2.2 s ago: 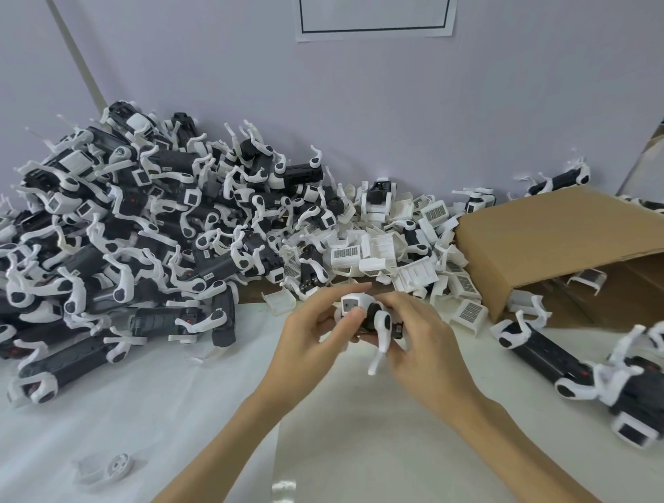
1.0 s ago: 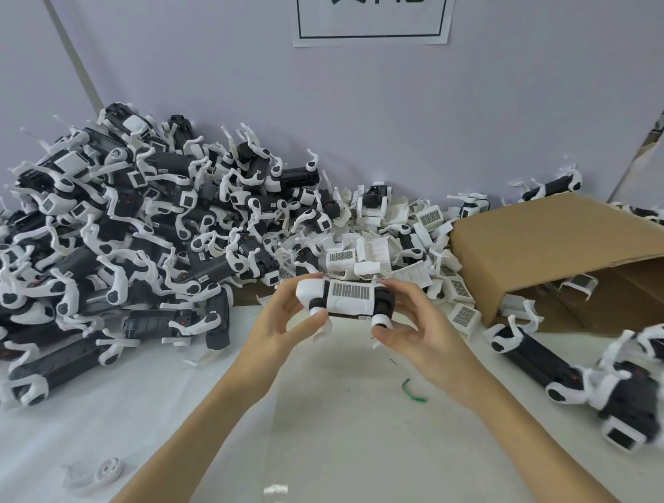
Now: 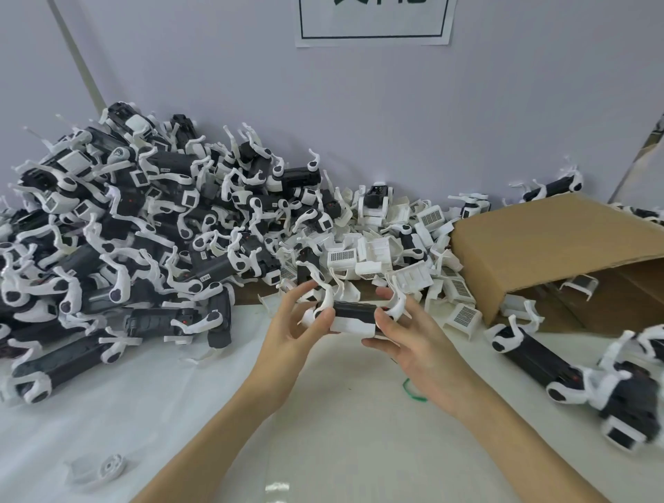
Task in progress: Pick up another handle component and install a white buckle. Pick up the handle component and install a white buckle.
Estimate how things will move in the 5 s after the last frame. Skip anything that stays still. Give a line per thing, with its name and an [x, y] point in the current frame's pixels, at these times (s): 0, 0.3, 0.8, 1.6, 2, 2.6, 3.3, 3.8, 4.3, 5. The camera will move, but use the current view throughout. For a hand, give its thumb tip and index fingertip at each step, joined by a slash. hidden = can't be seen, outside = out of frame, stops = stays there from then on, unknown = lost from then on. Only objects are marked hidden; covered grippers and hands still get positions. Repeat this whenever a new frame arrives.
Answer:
black and white handle component with buckle: [352, 314] [358, 309] [351, 312] [361, 323] [361, 330] [355, 336] hidden hidden hidden hidden
black and white handle component: [307, 268] [307, 268] [307, 268] [307, 268] [307, 268] [307, 268] [310, 267] [349, 292] [355, 321] [356, 323]
left hand: [335, 309]/[320, 279] [342, 333]/[339, 282] [344, 309]/[326, 283] [359, 332]/[353, 307] [358, 327]/[351, 303] [303, 290]/[314, 291] [332, 290]/[323, 272] [323, 318]/[331, 316] [337, 325]/[318, 294] [336, 317]/[324, 301]
right hand: [376, 307]/[371, 290] [393, 288]/[360, 302] [373, 313]/[365, 289] [377, 311]/[368, 298] [374, 314]/[362, 317] [366, 319]/[374, 342] [431, 278]/[388, 288] [403, 289]/[380, 295] [377, 307]/[367, 302] [386, 305]/[373, 300]

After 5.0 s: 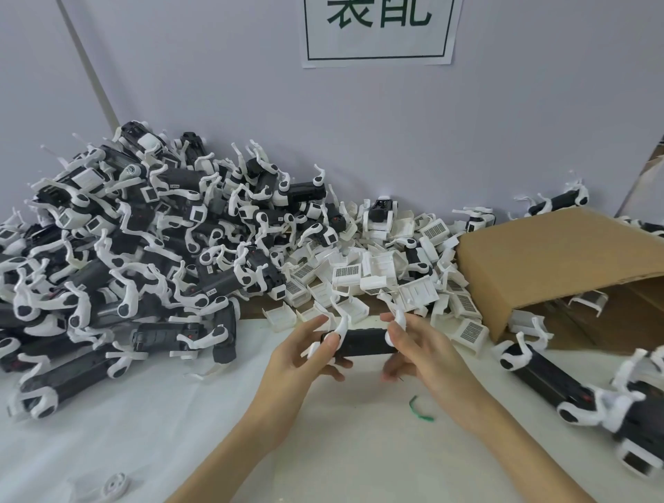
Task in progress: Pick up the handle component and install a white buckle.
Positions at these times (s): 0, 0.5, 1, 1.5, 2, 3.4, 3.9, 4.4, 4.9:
black and white handle component: [361, 341] [363, 340] [353, 333] [354, 331] [365, 348] [359, 335] [336, 332] [349, 340] [357, 348]
left hand: [341, 333]/[329, 316] [323, 376]/[346, 352] [331, 333]/[332, 312] [330, 331]/[338, 314] [358, 354]/[361, 311] [332, 329]/[336, 319] [311, 320]/[325, 312] [329, 348]/[319, 301] [330, 327]/[341, 338]
right hand: [391, 322]/[378, 316] [397, 311]/[370, 321] [380, 323]/[363, 326] [383, 328]/[370, 313] [361, 367]/[355, 333] [378, 357]/[380, 308] [354, 341]/[361, 310] [391, 310]/[363, 324] [392, 340]/[371, 309]

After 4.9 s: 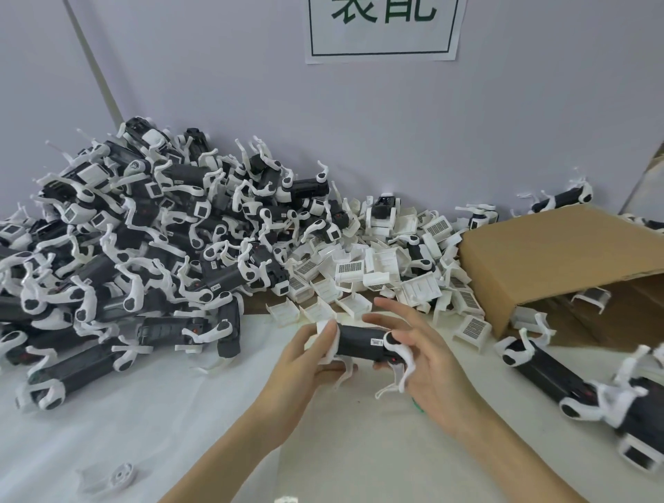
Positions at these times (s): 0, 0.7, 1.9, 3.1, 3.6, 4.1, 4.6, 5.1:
black and white handle component: [360, 343] [360, 343] [371, 348] [318, 325] [337, 338] [340, 338] [345, 342] [345, 343]
white plastic buckle: [355, 305] [355, 305] [355, 305] [350, 303] [386, 319] [395, 317] [401, 319] [393, 324]
left hand: [334, 322]/[345, 334] [354, 329]/[365, 308] [328, 366]/[355, 313] [305, 324]/[303, 316] [323, 330]/[327, 326] [322, 326]/[329, 327] [328, 330]/[330, 326] [332, 334]/[333, 324]
right hand: [395, 335]/[375, 304] [388, 345]/[367, 330] [388, 314]/[370, 320] [358, 311]/[353, 302] [397, 306]/[382, 303] [395, 320]/[386, 313] [408, 300]/[399, 313] [374, 317]/[382, 313]

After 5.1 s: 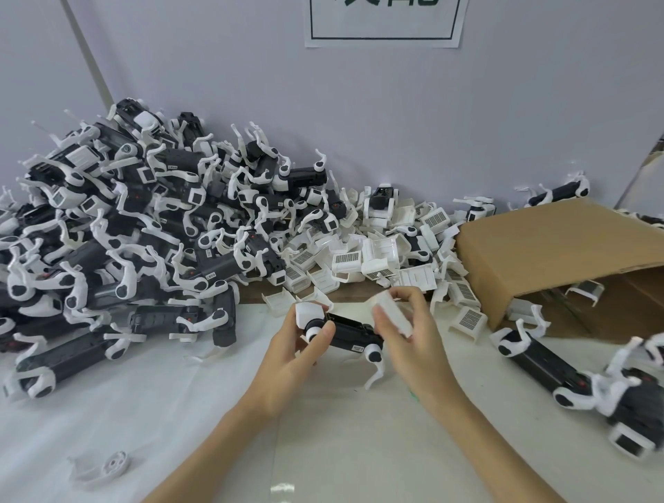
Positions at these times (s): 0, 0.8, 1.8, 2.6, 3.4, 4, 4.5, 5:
black and white handle component: [343, 332] [344, 339] [341, 334] [335, 336] [352, 339] [365, 329] [349, 329] [353, 327]
white plastic buckle: [392, 313] [354, 332] [351, 340] [343, 336] [353, 329] [369, 329] [357, 329] [369, 328]
left hand: [330, 323]/[331, 314] [335, 328]/[337, 315] [337, 346]/[332, 306] [331, 315]/[326, 298] [348, 343]/[345, 314] [345, 340]/[338, 295] [340, 318]/[338, 312] [367, 346]/[336, 307]
right hand: [373, 307]/[381, 302] [343, 345]/[338, 312] [349, 353]/[349, 316] [339, 367]/[341, 308] [359, 351]/[359, 322] [371, 336]/[367, 313] [348, 354]/[350, 307] [358, 348]/[355, 302]

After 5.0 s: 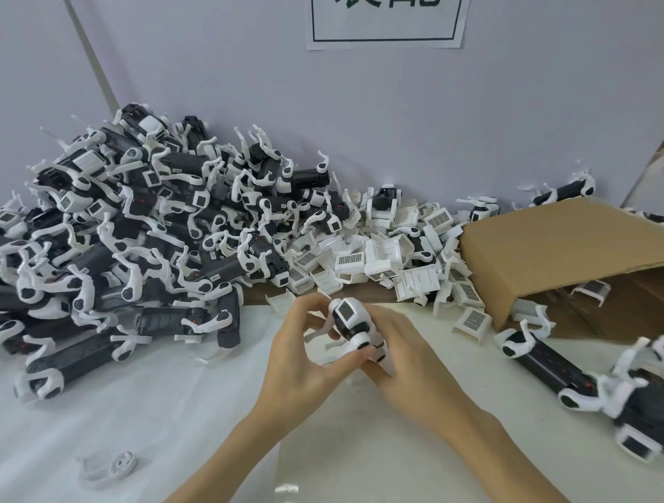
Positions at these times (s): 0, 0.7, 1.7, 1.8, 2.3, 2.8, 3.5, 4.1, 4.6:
black and white handle component: [228, 318] [228, 318] [228, 318] [228, 318] [228, 318] [248, 308] [359, 327] [355, 327] [366, 313]
left hand: [370, 347]/[339, 309] [354, 329]/[340, 308] [297, 302]/[325, 321] [295, 305]/[322, 323] [311, 326]/[307, 313] [250, 331]/[250, 306] [348, 350]/[330, 292] [342, 327]/[316, 297] [354, 330]/[331, 284]
right hand: [361, 350]/[357, 304] [359, 346]/[361, 293] [458, 275]/[430, 272] [447, 280]/[420, 278] [428, 292]/[403, 293] [403, 311]/[380, 313] [380, 317]/[368, 312] [383, 321]/[379, 306] [378, 341]/[390, 294]

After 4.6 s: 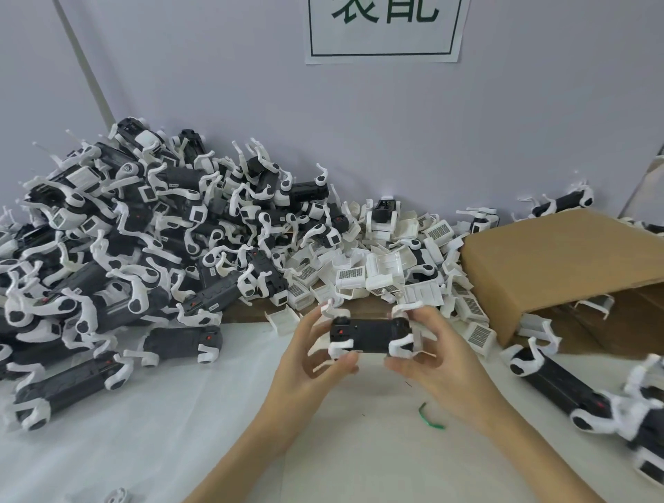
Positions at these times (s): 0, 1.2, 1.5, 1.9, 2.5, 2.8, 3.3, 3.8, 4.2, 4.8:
black and white handle component: [371, 335] [363, 324] [384, 354] [366, 351] [387, 338] [367, 360] [355, 348] [351, 352] [335, 355] [281, 333]
left hand: [359, 351]/[334, 302] [339, 349]/[326, 302] [358, 375]/[356, 314] [324, 328]/[341, 330] [365, 368]/[332, 321] [371, 360]/[361, 324] [332, 342]/[321, 331] [340, 380]/[332, 323] [327, 350]/[308, 305] [261, 313]/[259, 329]
right hand: [383, 361]/[395, 313] [392, 322]/[391, 298] [404, 317]/[385, 329] [391, 324]/[394, 300] [367, 359]/[377, 320] [364, 378]/[354, 310] [364, 361]/[362, 330] [369, 384]/[372, 324] [356, 381]/[360, 331] [320, 334]/[331, 311]

